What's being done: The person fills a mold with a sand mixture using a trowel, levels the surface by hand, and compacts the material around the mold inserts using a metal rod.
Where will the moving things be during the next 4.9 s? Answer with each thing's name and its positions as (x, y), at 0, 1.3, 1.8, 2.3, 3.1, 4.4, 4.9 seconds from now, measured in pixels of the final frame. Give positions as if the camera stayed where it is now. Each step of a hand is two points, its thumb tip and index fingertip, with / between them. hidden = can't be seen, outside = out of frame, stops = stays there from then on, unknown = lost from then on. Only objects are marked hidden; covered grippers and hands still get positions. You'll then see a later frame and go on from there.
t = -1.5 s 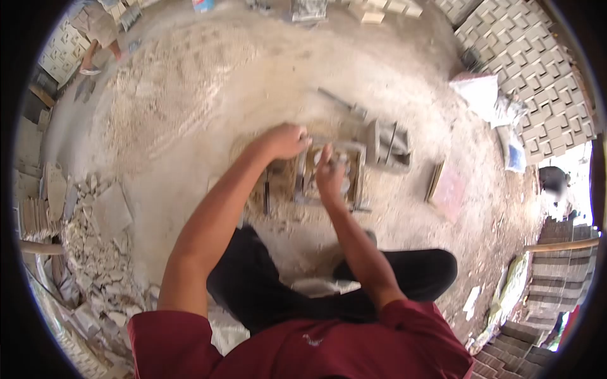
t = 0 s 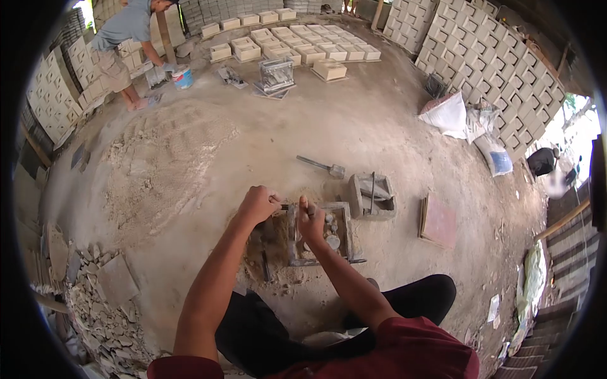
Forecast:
metal tamping rod with block head: (311, 212) (313, 192) (317, 227) (318, 226) (311, 241) (329, 242) (314, 232)
left hand: (281, 202)/(278, 199) (284, 211)/(276, 207) (289, 215)/(281, 211) (292, 220)/(285, 214) (290, 224)/(282, 218) (301, 228)/(294, 222) (298, 221)/(295, 213)
right hand: (300, 197)/(303, 214) (306, 178)/(307, 198) (309, 212)/(312, 230) (312, 214)/(312, 232) (303, 229)/(310, 244) (320, 235)/(323, 248) (302, 227)/(305, 236)

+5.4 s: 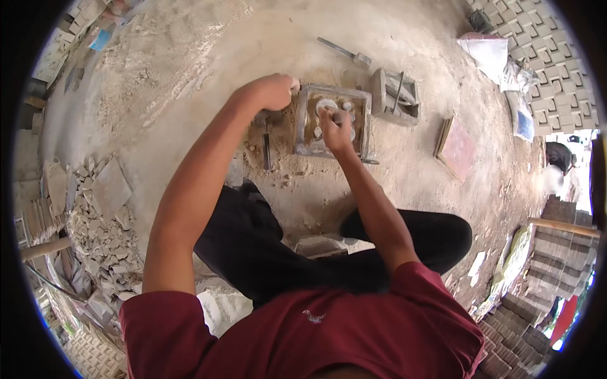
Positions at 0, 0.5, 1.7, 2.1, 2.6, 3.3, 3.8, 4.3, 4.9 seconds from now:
metal tamping rod with block head: (337, 119) (336, 123) (363, 139) (371, 142) (376, 145) (370, 137) (376, 138) (364, 137) (356, 122)
left hand: (289, 93)/(295, 89) (293, 93)/(295, 90) (302, 100)/(304, 95) (312, 102)/(313, 96) (315, 103)/(314, 100) (313, 106)/(312, 100) (314, 103)/(312, 98) (313, 102)/(312, 94) (309, 99)/(307, 92)
right hand: (317, 109)/(322, 123) (316, 110)/(320, 124) (365, 117)/(366, 133) (380, 115)/(380, 133) (387, 125)/(386, 141) (370, 121)/(368, 136) (382, 113)/(382, 129) (370, 115)/(370, 131) (344, 110)/(346, 123)

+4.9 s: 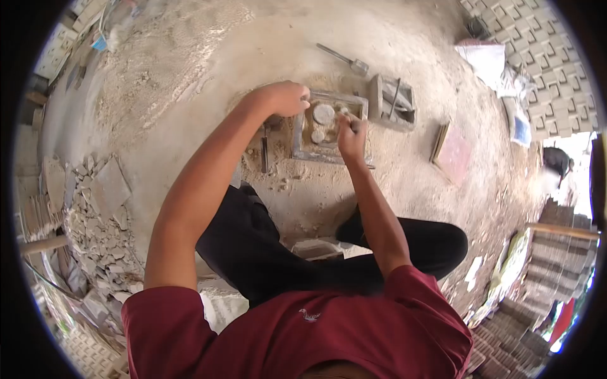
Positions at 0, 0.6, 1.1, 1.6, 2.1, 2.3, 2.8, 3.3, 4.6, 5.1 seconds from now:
metal tamping rod with block head: (352, 126) (325, 122) (336, 130) (344, 139) (355, 144) (361, 145) (362, 147) (364, 140) (332, 123) (323, 127)
left hand: (306, 103)/(304, 96) (304, 107)/(301, 102) (301, 105)/(299, 98) (297, 105)/(295, 99) (314, 114)/(312, 108) (317, 112)/(315, 106) (320, 112)/(318, 105) (319, 111)/(316, 104) (311, 107)/(310, 103) (297, 96)/(298, 95)
right hand: (340, 114)/(342, 127) (310, 114)/(313, 125) (319, 119)/(322, 132) (345, 123)/(345, 139) (365, 122)/(365, 137) (374, 124)/(375, 142) (374, 126)/(376, 141) (369, 122)/(368, 137) (318, 113)/(319, 129) (314, 120)/(317, 134)

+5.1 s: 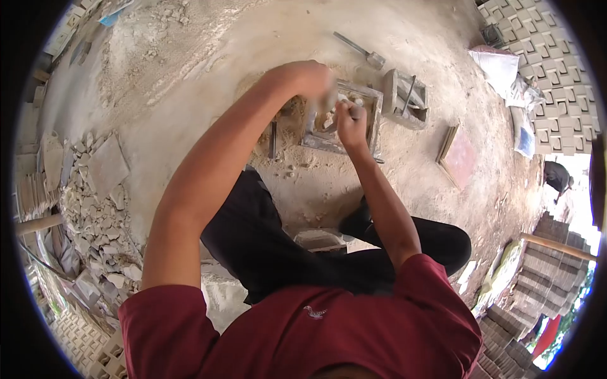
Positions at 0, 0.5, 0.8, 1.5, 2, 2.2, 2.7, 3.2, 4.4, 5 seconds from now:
metal tamping rod with block head: (342, 120) (352, 130) (350, 114) (383, 130) (401, 133) (397, 136) (396, 136) (395, 139) (399, 99) (390, 82)
left hand: (320, 86)/(320, 85) (309, 80)/(317, 79) (310, 74)/(317, 72) (336, 101)/(329, 93) (340, 101)/(333, 94) stops
right hand: (335, 111)/(336, 126) (339, 107)/(344, 124) (341, 105)/(339, 121) (398, 110)/(397, 124) (427, 106)/(414, 126) (418, 111)/(403, 129) (399, 113)/(393, 134) (405, 117)/(398, 135) (408, 75)/(402, 89) (390, 64)/(388, 78)

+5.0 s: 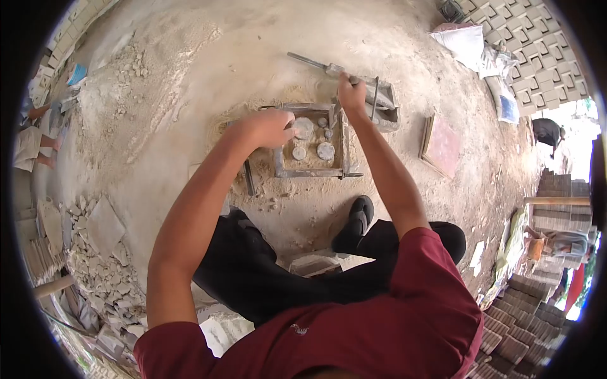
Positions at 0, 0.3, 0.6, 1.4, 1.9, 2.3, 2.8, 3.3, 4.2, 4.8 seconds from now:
metal tamping rod with block head: (345, 93) (348, 102) (345, 109) (341, 110) (344, 127) (357, 132) (353, 152) (357, 150) (349, 108) (339, 111)
left hand: (294, 134)/(286, 127) (293, 131)/(285, 123) (295, 137)/(287, 130) (300, 142)/(293, 132) (300, 148)/(294, 138) (303, 145)/(296, 134) (309, 154)/(301, 142) (308, 147)/(302, 136) (300, 141)/(294, 129) (304, 152)/(297, 138)
right hand: (341, 74)/(342, 89) (350, 77)/(347, 93) (350, 83)/(347, 98) (336, 86)/(337, 97) (339, 105)/(342, 116) (347, 113)/(347, 125) (360, 128)/(358, 147) (366, 120)/(364, 140) (354, 77)/(352, 93) (339, 88)/(340, 102)

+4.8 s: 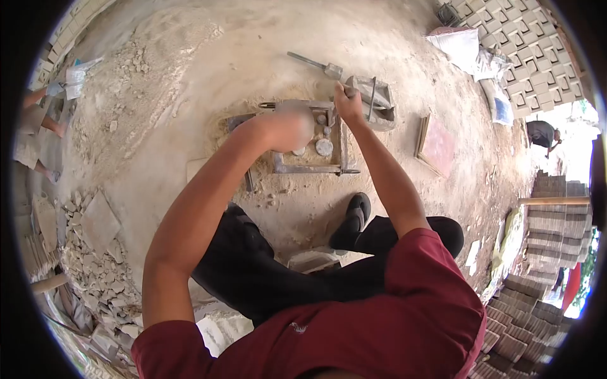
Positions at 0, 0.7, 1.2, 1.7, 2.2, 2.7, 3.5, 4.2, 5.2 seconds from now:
metal tamping rod with block head: (340, 106) (346, 122) (352, 134) (359, 148) (357, 152) (348, 121) (347, 108) (353, 124) (342, 105)
left hand: (308, 142)/(300, 129) (305, 132)/(300, 124) (301, 136)/(294, 125) (316, 131)/(310, 120) (313, 132)/(305, 122) (299, 123)/(291, 116) (297, 126)/(288, 117) (300, 129)/(292, 118) (295, 113)/(286, 107)
right hand: (340, 84)/(340, 98) (349, 97)/(347, 111) (358, 112)/(353, 127) (370, 128)/(367, 145) (362, 127)/(359, 146) (356, 93)/(356, 107) (343, 87)/(344, 98) (358, 105)/(352, 120) (346, 82)/(346, 92)

